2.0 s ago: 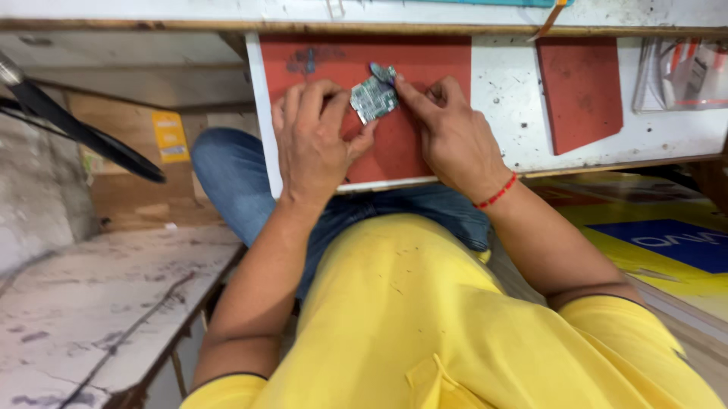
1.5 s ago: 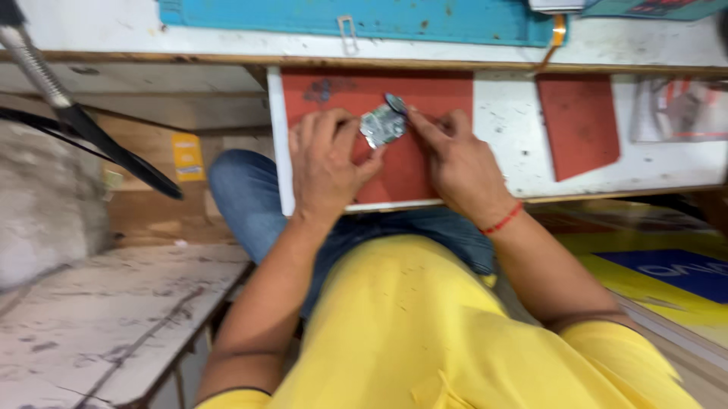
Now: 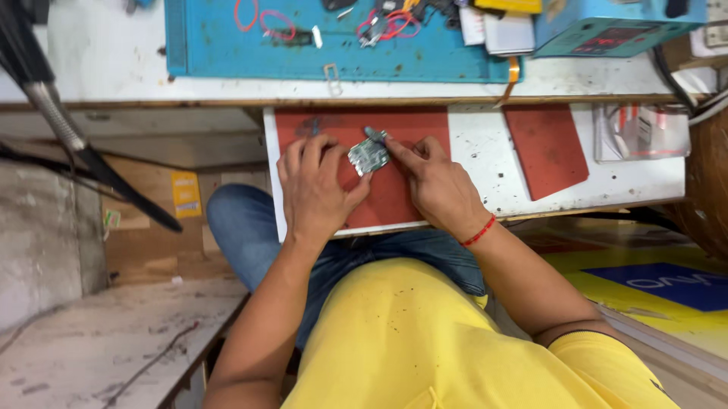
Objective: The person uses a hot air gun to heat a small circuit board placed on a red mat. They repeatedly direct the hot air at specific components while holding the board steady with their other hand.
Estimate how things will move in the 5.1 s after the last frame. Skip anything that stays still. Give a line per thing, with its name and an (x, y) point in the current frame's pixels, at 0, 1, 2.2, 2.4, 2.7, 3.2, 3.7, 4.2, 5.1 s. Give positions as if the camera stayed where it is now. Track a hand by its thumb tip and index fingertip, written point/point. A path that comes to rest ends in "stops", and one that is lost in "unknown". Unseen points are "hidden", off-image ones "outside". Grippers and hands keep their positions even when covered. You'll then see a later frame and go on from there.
teal and purple toothbrush: (377, 135) (353, 146) (377, 131) (370, 151) (382, 128) (376, 130) (371, 155) (362, 156) (371, 153)
right hand: (413, 181)/(388, 149) (404, 183)/(369, 153) (411, 171)/(384, 144) (411, 174)/(382, 146) (418, 177)/(389, 146) (414, 179)/(385, 151) (413, 182)/(385, 155) (414, 179)/(384, 150) (406, 183)/(378, 151)

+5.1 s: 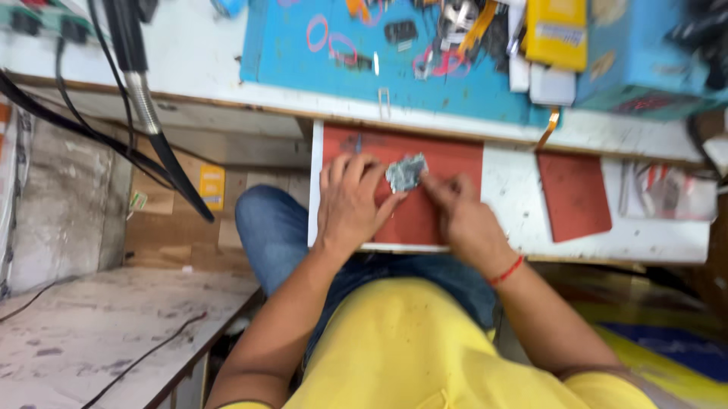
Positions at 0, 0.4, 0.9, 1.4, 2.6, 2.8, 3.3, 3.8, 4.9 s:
teal and purple toothbrush: (413, 172) (414, 166) (414, 171) (416, 169) (404, 177) (428, 155) (412, 166) (415, 164) (469, 179)
black hot air gun with hose: (125, 34) (125, 34) (125, 34) (125, 34) (125, 34) (125, 34) (125, 34) (125, 34) (53, 68)
left hand: (401, 194)/(385, 162) (404, 197)/(390, 167) (403, 196)/(389, 167) (405, 196)/(390, 168) (406, 196)/(391, 164) (408, 195)/(392, 168) (407, 196)/(391, 169) (403, 195)/(389, 166) (90, 22)/(75, 23)
right hand: (442, 205)/(421, 171) (446, 211)/(421, 178) (443, 210)/(420, 175) (446, 209)/(421, 175) (439, 208)/(415, 177) (451, 200)/(435, 168) (442, 202)/(423, 171) (440, 202)/(417, 172) (469, 190)/(488, 157)

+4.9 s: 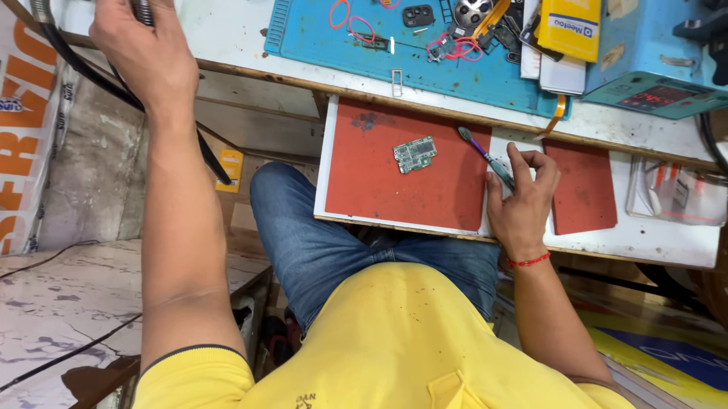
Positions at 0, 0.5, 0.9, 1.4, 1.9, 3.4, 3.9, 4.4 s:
teal and purple toothbrush: (489, 160) (498, 143) stops
black hot air gun with hose: (142, 11) (429, 167) (357, 171) (354, 170) (363, 172) (362, 189) (369, 191) (374, 191)
left hand: outside (390, 196)/(377, 180) (387, 157)/(391, 147) (388, 152)/(388, 143) (401, 157)/(394, 143) (396, 171)/(389, 163) (403, 172)/(397, 164) (410, 175)/(402, 163)
right hand: (487, 173)/(509, 141) (433, 177)/(457, 153) (417, 184)/(437, 148) (463, 159)/(458, 128) (456, 158)/(451, 121) (440, 166)/(431, 141) stops

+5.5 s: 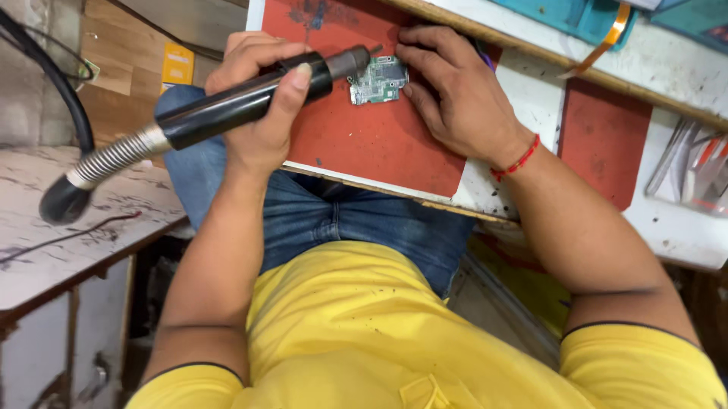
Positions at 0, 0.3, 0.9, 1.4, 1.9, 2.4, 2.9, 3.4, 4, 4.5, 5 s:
black hot air gun with hose: (245, 102) (257, 115) (252, 101) (253, 116) (254, 113) (270, 130) (255, 112) (253, 130) (273, 131) (275, 131) (265, 129)
left hand: (319, 89)/(310, 68) (327, 98)/(317, 76) (316, 68)/(303, 49) (321, 84)/(307, 66) (325, 98)/(323, 81) (341, 126)/(333, 95) (324, 83)/(312, 62) (314, 95)/(306, 75) (337, 119)/(333, 99) (344, 120)/(337, 100) (333, 111)/(322, 88)

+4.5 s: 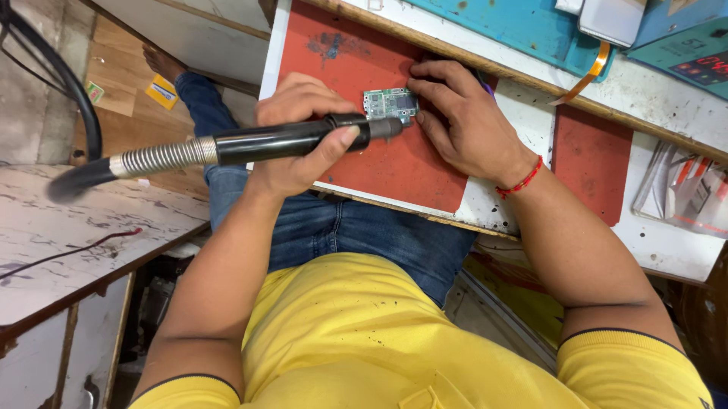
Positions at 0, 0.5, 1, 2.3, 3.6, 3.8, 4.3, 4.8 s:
black hot air gun with hose: (291, 140) (283, 138) (283, 134) (273, 128) (264, 123) (266, 122) (281, 128) (278, 116)
left hand: (356, 132)/(349, 115) (347, 124)/(337, 103) (346, 115)/(337, 94) (330, 98)/(318, 83) (324, 104)/(323, 94) (323, 89)/(314, 76) (344, 113)/(341, 105) (329, 95)/(317, 79)
right hand: (421, 120)/(410, 82) (420, 117)/(408, 82) (420, 117)/(409, 81) (420, 112)/(414, 79) (417, 130)/(407, 81) (420, 129)/(405, 83) (426, 137)/(410, 91) (414, 122)/(410, 73)

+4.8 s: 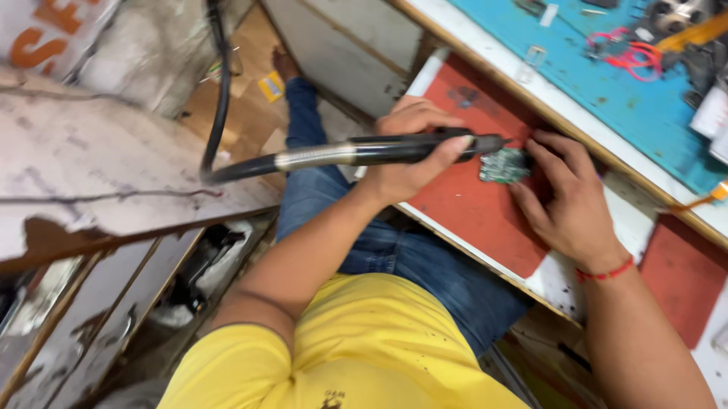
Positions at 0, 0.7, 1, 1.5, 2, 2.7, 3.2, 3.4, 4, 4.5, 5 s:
black hot air gun with hose: (412, 149) (410, 158) (409, 157) (400, 154) (402, 157) (401, 156) (405, 165) (412, 171) (413, 173) stops
left hand: (463, 145)/(456, 129) (471, 161)/(462, 136) (472, 164)/(465, 140) (467, 161)/(461, 139) (464, 164)/(461, 145) (466, 164)/(460, 145) (468, 173)/(464, 152) (472, 185)/(468, 163) (473, 190)/(469, 163) (473, 184)/(468, 157) (473, 198)/(470, 169)

